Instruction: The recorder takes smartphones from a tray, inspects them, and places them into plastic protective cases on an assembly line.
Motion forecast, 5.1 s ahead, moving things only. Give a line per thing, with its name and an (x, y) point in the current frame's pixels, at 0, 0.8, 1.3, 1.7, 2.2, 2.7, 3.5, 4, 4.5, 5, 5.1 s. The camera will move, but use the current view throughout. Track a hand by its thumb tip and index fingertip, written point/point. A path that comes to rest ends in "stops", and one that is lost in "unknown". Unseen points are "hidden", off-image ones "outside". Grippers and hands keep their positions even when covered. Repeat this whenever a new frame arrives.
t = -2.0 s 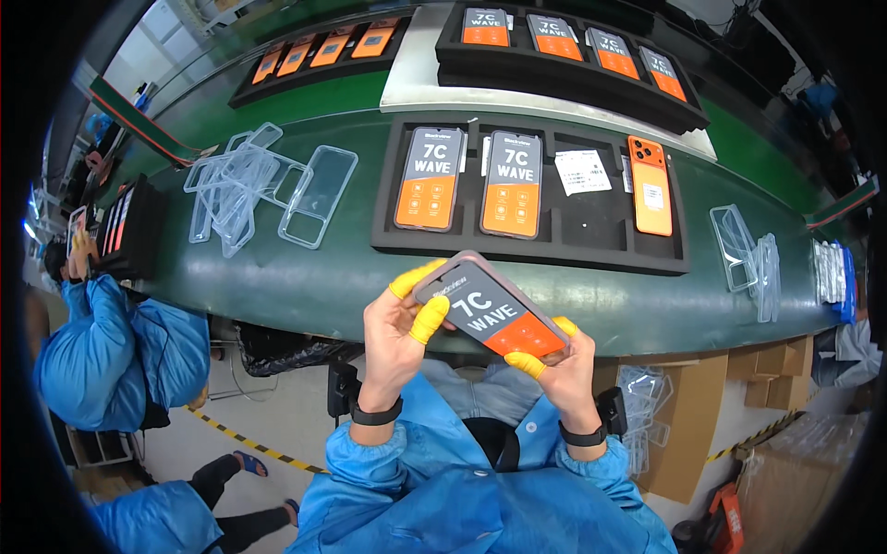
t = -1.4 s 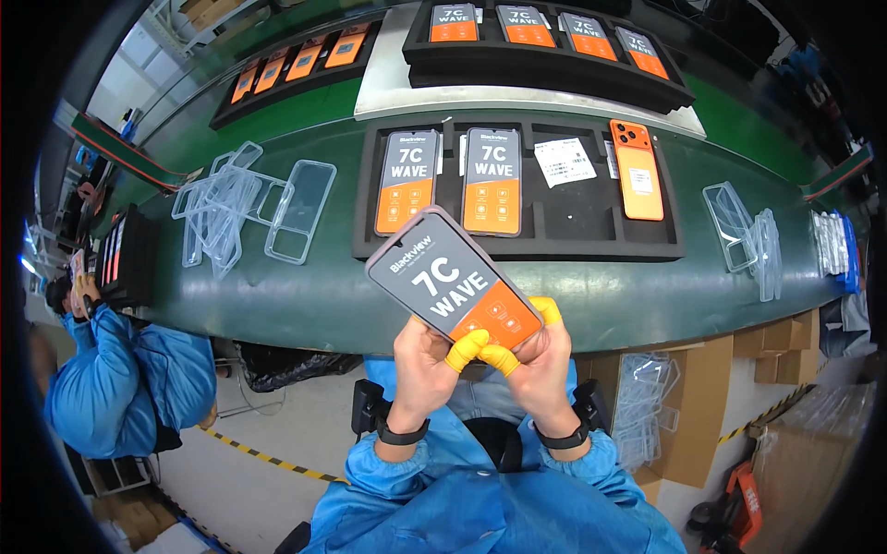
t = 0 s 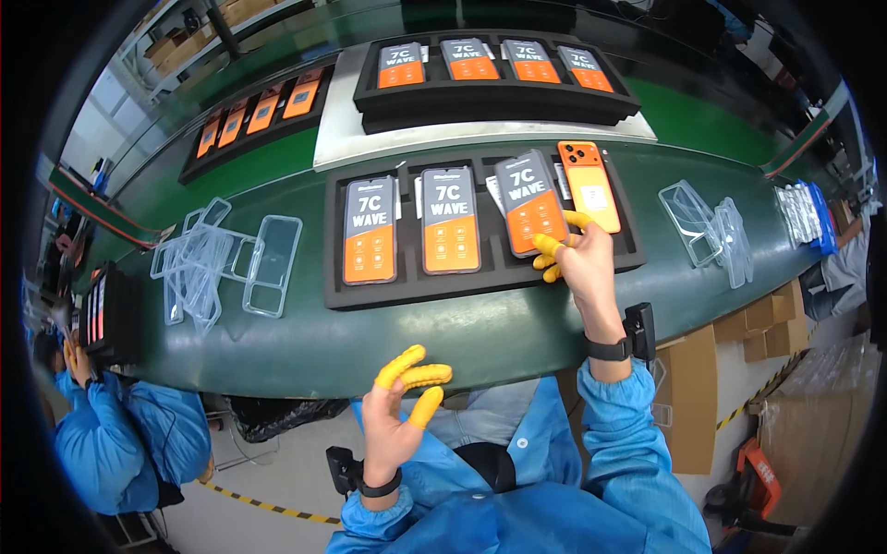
orange 7C Wave phone: (589, 184) (588, 175) (510, 302) (433, 367) (384, 404) (359, 420) (383, 402) (451, 359) (448, 352) (455, 364) (454, 365)
clear plastic phone case: (690, 223) (690, 223) (690, 223) (692, 224) (588, 322) (512, 354) (447, 336) (447, 336) (447, 336) (451, 356) (451, 357)
left hand: (437, 395)/(418, 351) (442, 384)/(439, 356) (470, 303)/(484, 258) (358, 341)/(448, 308) (322, 387)/(437, 356) (303, 410)/(394, 376) (339, 391)/(391, 360) (424, 394)/(397, 304) (418, 388)/(393, 307) (418, 397)/(397, 336) (419, 397)/(398, 337)
right hand: (538, 242)/(552, 223) (569, 200)/(573, 203) (520, 347)/(536, 303) (695, 268)/(703, 263) (551, 365)/(565, 382) (522, 395)/(501, 371) (452, 444)/(434, 429) (506, 331)/(503, 316) (499, 339)/(509, 318) (503, 354)/(519, 319) (510, 373)/(515, 326)

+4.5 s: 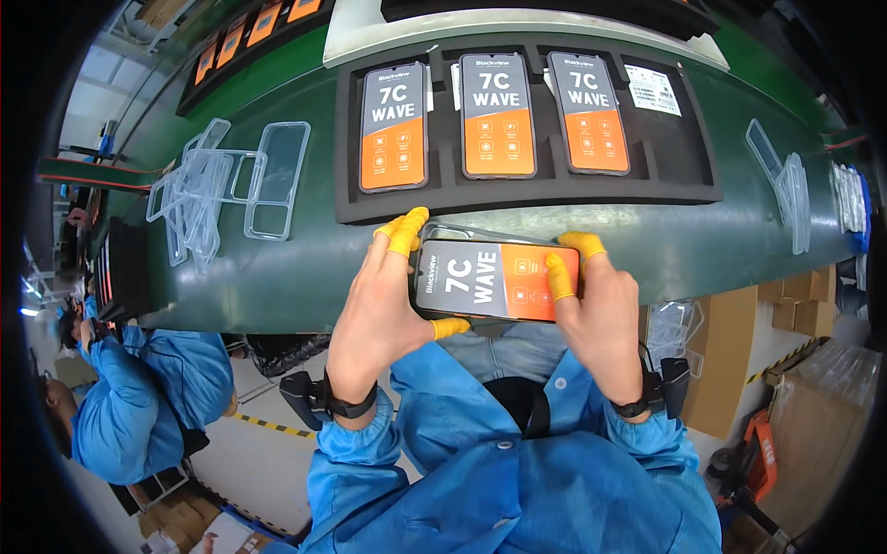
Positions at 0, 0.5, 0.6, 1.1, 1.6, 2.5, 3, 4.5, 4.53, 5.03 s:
clear plastic phone case: (493, 258) (500, 285) (500, 286) (501, 283) (495, 290) (500, 289) (508, 293) (500, 293) stops
left hand: (455, 320)/(428, 218) (453, 330)/(432, 254) (454, 331)/(432, 256) (461, 335)/(439, 256) (456, 329)/(434, 255) (461, 325)/(435, 247) (433, 288)/(427, 247) (436, 280)/(427, 249) (437, 280)/(427, 249) (453, 328)/(407, 241)
right hand: (557, 267)/(570, 241) (564, 287)/(582, 244) (570, 312)/(577, 252) (575, 321)/(569, 257) (577, 334)/(580, 292) (560, 314)/(557, 242) (562, 313)/(570, 243) (559, 323)/(555, 251) stops

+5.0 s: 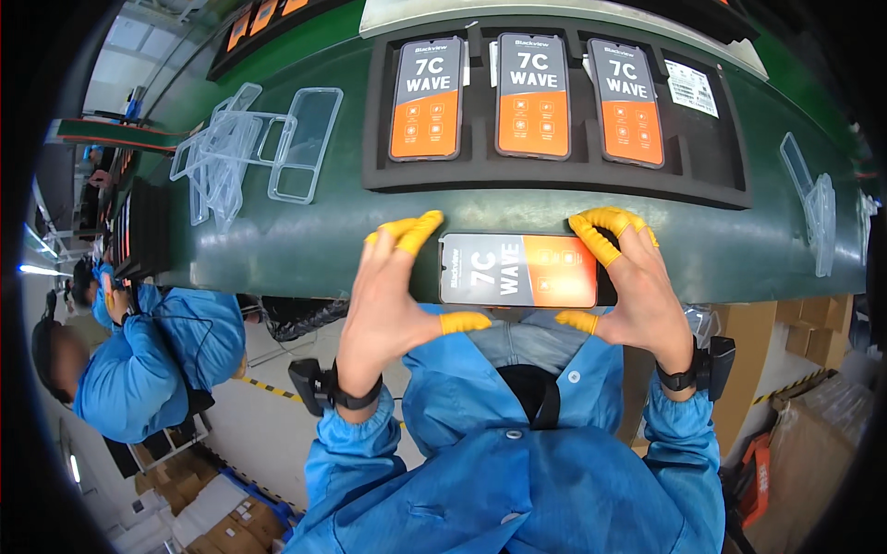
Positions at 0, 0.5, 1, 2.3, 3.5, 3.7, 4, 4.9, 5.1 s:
orange 7C Wave phone: (518, 270) (531, 259) (516, 279) (473, 189) (737, 116) (731, 178) (737, 214) (696, 127) (693, 126)
clear plastic phone case: (518, 270) (531, 259) (516, 279) (473, 189) (737, 116) (731, 178) (737, 214) (696, 127) (693, 126)
left hand: (470, 307)/(432, 214) (487, 310)/(461, 215) (447, 282)/(443, 238) (459, 289)/(444, 247) (428, 304)/(400, 262) (421, 297)/(397, 259) (440, 290)/(423, 255) (437, 292)/(427, 246) (370, 211)/(356, 182)
right hand: (573, 313)/(578, 233) (559, 313)/(588, 241) (538, 349)/(546, 307) (489, 280)/(492, 243) (769, 206)/(780, 186) (777, 281)/(791, 257) (780, 306)/(799, 292) (735, 166)/(736, 159) (754, 158)/(760, 159)

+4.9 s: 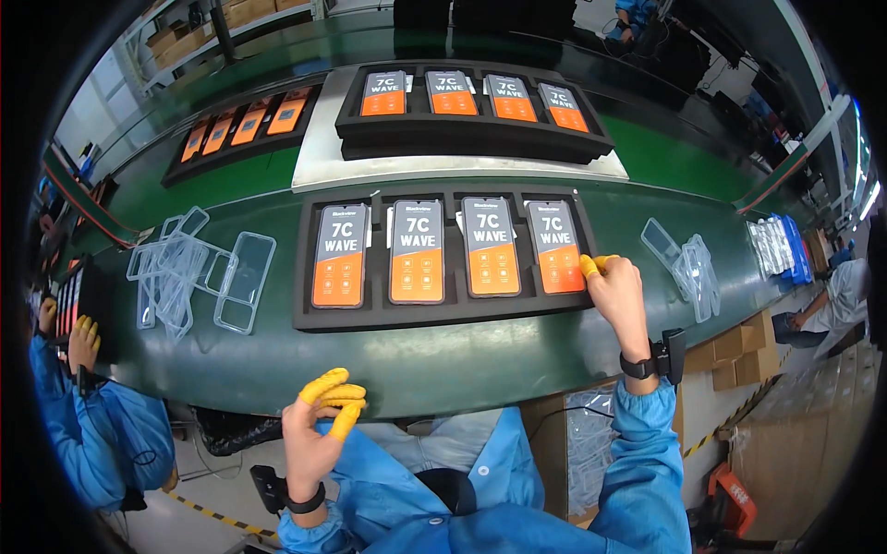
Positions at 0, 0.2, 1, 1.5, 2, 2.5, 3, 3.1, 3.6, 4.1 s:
orange 7C Wave phone in clear case: (491, 247) (491, 247) (525, 108) (508, 84) stops
orange 7C Wave phone: (556, 247) (553, 246) (593, 122) (564, 95) stops
clear plastic phone case: (556, 247) (553, 246) (593, 122) (564, 95) stops
black foam phone tray: (449, 256) (449, 256) (466, 117) (471, 92) stops
black foam phone tray: (241, 132) (241, 132) (241, 132) (241, 132) (236, 134) (227, 151) (245, 136) (262, 155) (422, 307) (441, 247)
orange 7C Wave phone: (195, 141) (195, 141) (195, 141) (195, 141) (193, 140) (191, 144) (184, 122) (180, 133) (316, 283) (339, 226)
left hand: (353, 407)/(343, 372) (300, 343)/(288, 319) (295, 109)/(307, 126) (320, 159)/(320, 151) (222, 289)/(231, 260) (193, 175)/(206, 165) (175, 174)/(194, 149) (180, 200)/(208, 172) (453, 392)/(459, 374) (419, 317)/(445, 319)
right hand: (591, 268)/(593, 262) (608, 255)/(616, 254) (638, 137)/(642, 139) (566, 80)/(572, 75) (302, 147)/(303, 139) (230, 200)/(231, 186) (271, 238)/(266, 218) (325, 278)/(318, 249) (596, 379)/(598, 358) (575, 307)/(579, 283)

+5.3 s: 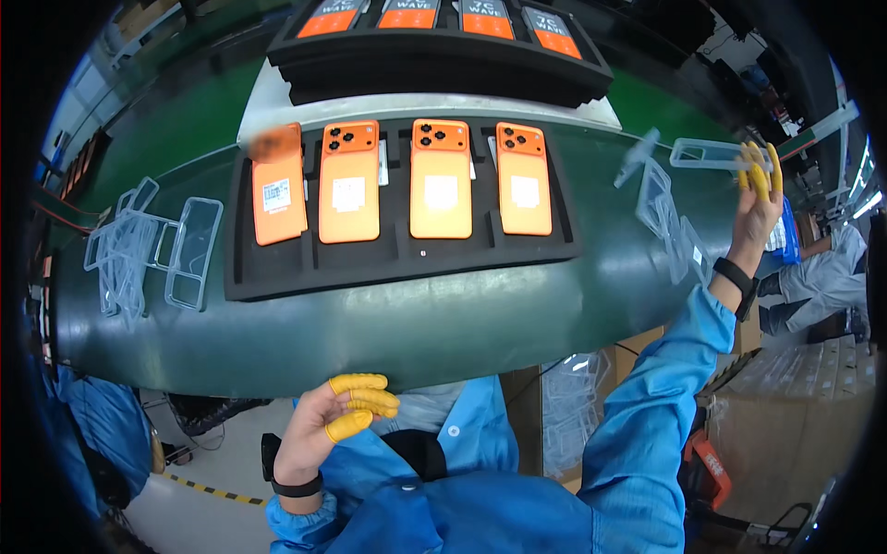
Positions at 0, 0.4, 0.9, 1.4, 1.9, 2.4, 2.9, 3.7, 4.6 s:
clear plastic phone case: (718, 155) (602, 255) (314, 349) (313, 346) (313, 346) (313, 346) (324, 347) (318, 354) (330, 350)
orange 7C Wave phone: (279, 184) (279, 184) (279, 184) (269, 165) (325, 391) (312, 361) (322, 350) (315, 353) (326, 351)
left hand: (368, 418)/(378, 380) (398, 382)/(399, 337) (292, 366)/(253, 339) (288, 396)/(257, 370) (299, 403)/(281, 343) (300, 393)/(286, 337) (313, 391)/(292, 318) (290, 412)/(266, 332) (285, 378)/(280, 330)
right hand: (730, 159)/(744, 138) (671, 262)/(683, 227) (344, 244)/(344, 208) (266, 201)/(296, 173) (348, 337)/(327, 357) (396, 354)/(392, 313) (399, 372)/(387, 328) (386, 369)/(369, 321) (393, 363)/(378, 320)

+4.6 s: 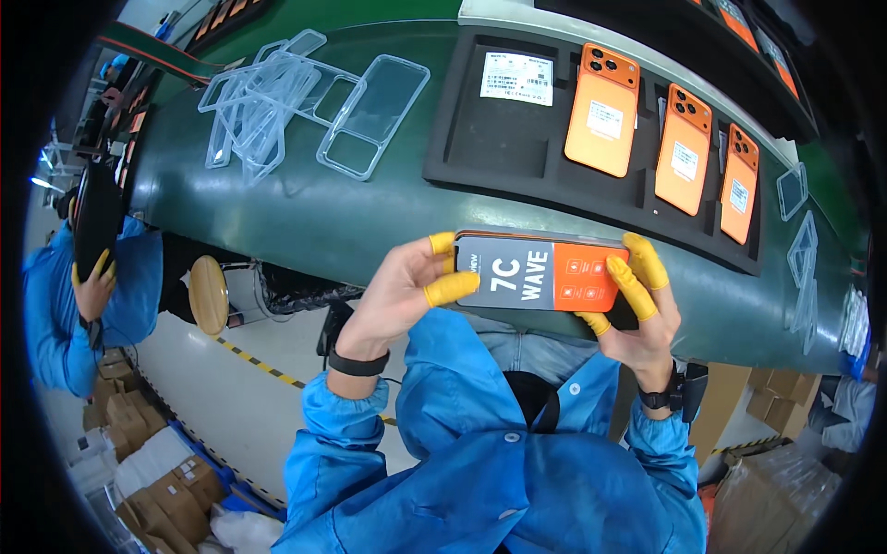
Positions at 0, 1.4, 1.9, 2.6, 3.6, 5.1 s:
clear plastic phone case: (541, 273) (545, 239) (549, 239) (576, 256) (565, 255) (509, 104)
orange 7C Wave phone: (541, 273) (552, 239) (545, 245) (592, 264) (579, 261) (517, 102)
left hand: (473, 286)/(478, 229) (476, 262)/(462, 205) (475, 252)/(479, 219) (418, 292)/(479, 226) (579, 280)/(586, 246) (489, 104)/(475, 52)
right hand: (583, 307)/(603, 261) (597, 290)/(606, 235) (599, 292)/(621, 238) (610, 315)/(624, 257) (605, 310)/(618, 272) (722, 351)/(702, 342)

